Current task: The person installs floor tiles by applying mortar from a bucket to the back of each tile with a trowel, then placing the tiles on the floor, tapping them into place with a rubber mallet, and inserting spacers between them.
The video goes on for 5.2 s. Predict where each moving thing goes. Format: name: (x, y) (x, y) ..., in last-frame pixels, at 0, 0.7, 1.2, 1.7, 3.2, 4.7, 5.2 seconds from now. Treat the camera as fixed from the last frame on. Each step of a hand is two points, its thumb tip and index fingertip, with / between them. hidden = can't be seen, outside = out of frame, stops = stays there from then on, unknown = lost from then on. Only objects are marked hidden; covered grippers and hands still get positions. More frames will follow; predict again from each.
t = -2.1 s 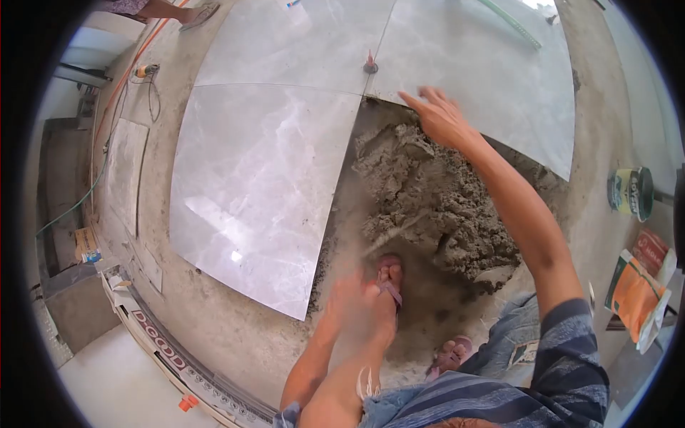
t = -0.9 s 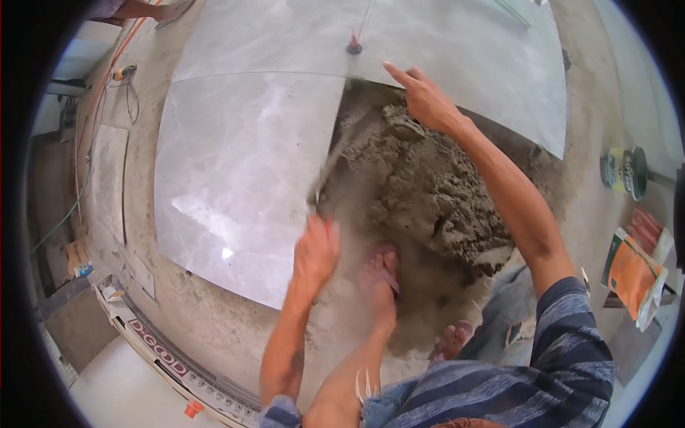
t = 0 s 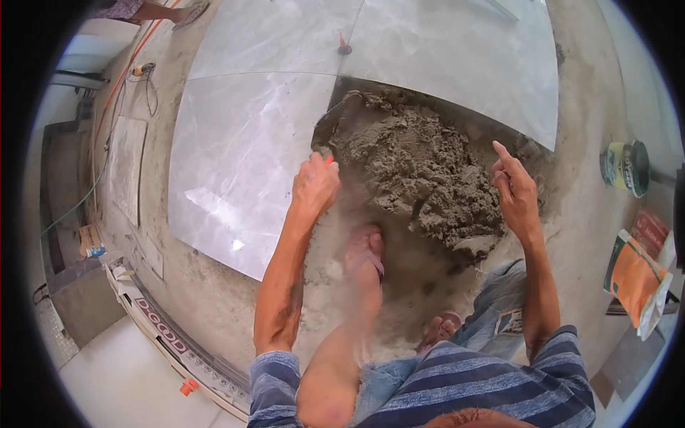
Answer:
pointed trowel with orange handle: (324, 137) (325, 138) (338, 166) (370, 115) (369, 96) (383, 212) (296, 98)
left hand: (334, 168)/(319, 167) (325, 158)/(320, 142) (341, 167)/(339, 180) (379, 107)/(391, 112) (397, 102)/(395, 108) (370, 240)/(360, 235) (299, 127)/(291, 122)
right hand: (498, 175)/(494, 145) (478, 189)/(479, 163) (481, 201)/(482, 179) (419, 114)/(428, 127) (403, 139)/(416, 138) (521, 280)/(528, 264) (525, 276)/(531, 263)

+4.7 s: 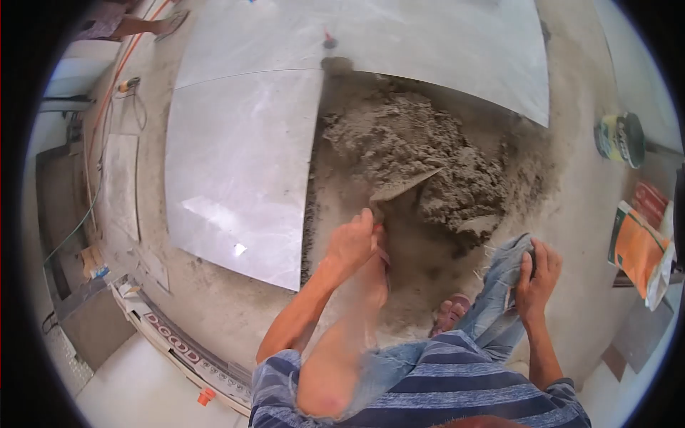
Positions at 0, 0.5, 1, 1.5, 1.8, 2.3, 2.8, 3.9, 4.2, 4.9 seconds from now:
pointed trowel with orange handle: (383, 200) (286, 95) (317, 138) (306, 236) (315, 226) (339, 129) (380, 176) (477, 162) (470, 225) (521, 171)
left hand: (373, 230)/(363, 225) (291, 124)/(283, 119) (314, 158)/(309, 151) (314, 266)/(309, 257) (318, 260)/(313, 252) (349, 162)/(332, 156) (378, 220)/(362, 213) (474, 177)/(457, 164) (457, 238)/(445, 221) (523, 192)/(500, 182)
right hand: (528, 257)/(533, 241) (531, 252)/(536, 239) (436, 77)/(432, 68) (345, 71)/(325, 56) (351, 69)/(324, 61) (521, 106)/(512, 72) (599, 213)/(606, 190) (618, 294)/(633, 277) (622, 297)/(637, 283) (621, 276)/(635, 264)

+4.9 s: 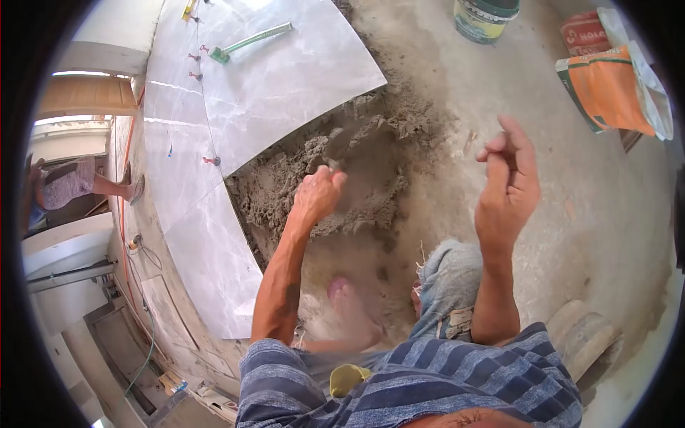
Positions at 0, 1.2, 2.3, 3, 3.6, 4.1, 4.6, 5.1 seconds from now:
pointed trowel with orange handle: (334, 158) (371, 176) (386, 147) (412, 161) (393, 165) (325, 283) (361, 35) outside
left hand: (343, 173)/(327, 180) (377, 194)/(365, 189) (399, 157)/(394, 165) (426, 163)/(418, 174) (411, 179)/(398, 181) (335, 345)/(327, 325) (377, 42)/(364, 54) outside
right hand: (497, 155)/(500, 119) (558, 168)/(557, 152) (531, 205)/(545, 208) (532, 203)/(546, 206) (528, 204)/(545, 206) (512, 257)/(507, 232) outside outside

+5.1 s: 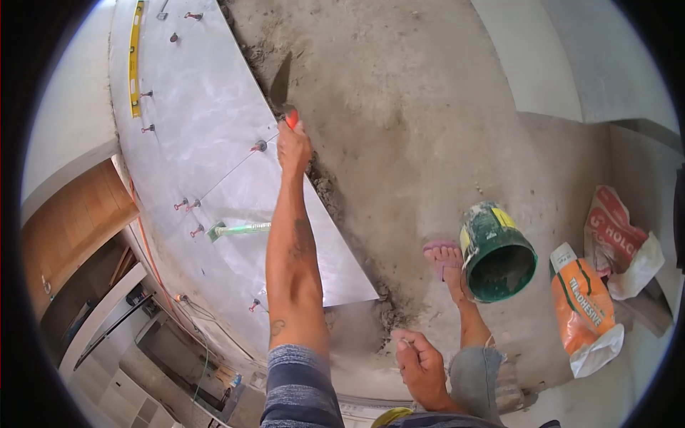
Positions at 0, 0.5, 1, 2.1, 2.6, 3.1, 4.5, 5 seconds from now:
pointed trowel with orange handle: (283, 98) (335, 166) (350, 258) (233, 17) (239, 18) (264, 70) (282, 80) (268, 74)
left hand: (300, 123)/(289, 126) (360, 186)/(347, 188) (373, 290)/(363, 287) (241, 8)/(244, 18) (250, 9)/(255, 14) (282, 60)/(280, 75) (295, 79)/(288, 93) (284, 70)/(281, 83)
right hand: (401, 345)/(395, 337) (373, 318)/(374, 307) (433, 307)/(435, 308) unknown

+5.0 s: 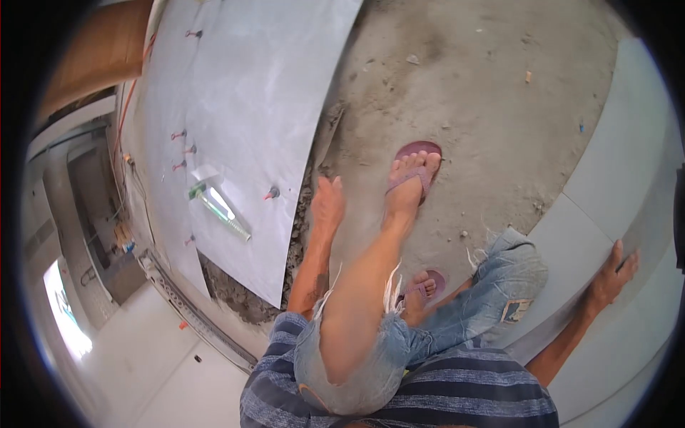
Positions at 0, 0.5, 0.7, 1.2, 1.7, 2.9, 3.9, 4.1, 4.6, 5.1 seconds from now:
pointed trowel with orange handle: (325, 160) (324, 127) (322, 156) (336, 92) (309, 254) (293, 285) (314, 232) (336, 207) (306, 180) (312, 162)
left hand: (338, 178)/(327, 181) (340, 143)/(332, 152) (346, 163)/(338, 172) (358, 95)/(347, 102) (327, 267)/(318, 271) (301, 285)/(303, 293) (330, 238)/(321, 245) (347, 229)/(341, 234) (313, 196)/(310, 211) (330, 173)/(319, 183)

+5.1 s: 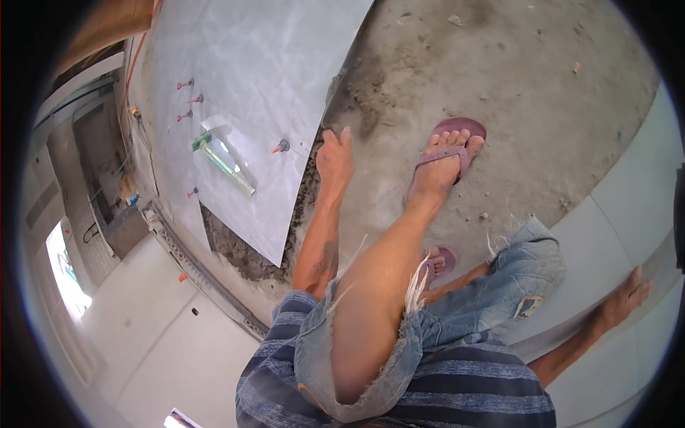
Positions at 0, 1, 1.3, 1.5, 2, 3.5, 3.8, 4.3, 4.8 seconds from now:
pointed trowel with orange handle: (329, 116) (340, 157) (359, 152) (335, 110) (337, 102) (312, 222) (311, 170) (338, 188) (360, 74)
left hand: (348, 130)/(335, 139) (354, 171)/(342, 173) (366, 171)/(352, 168) (353, 130)/(338, 135) (359, 124)/(344, 128) (324, 236)/(313, 234) (327, 190)/(315, 190) (348, 199)/(333, 193) (387, 94)/(369, 97)

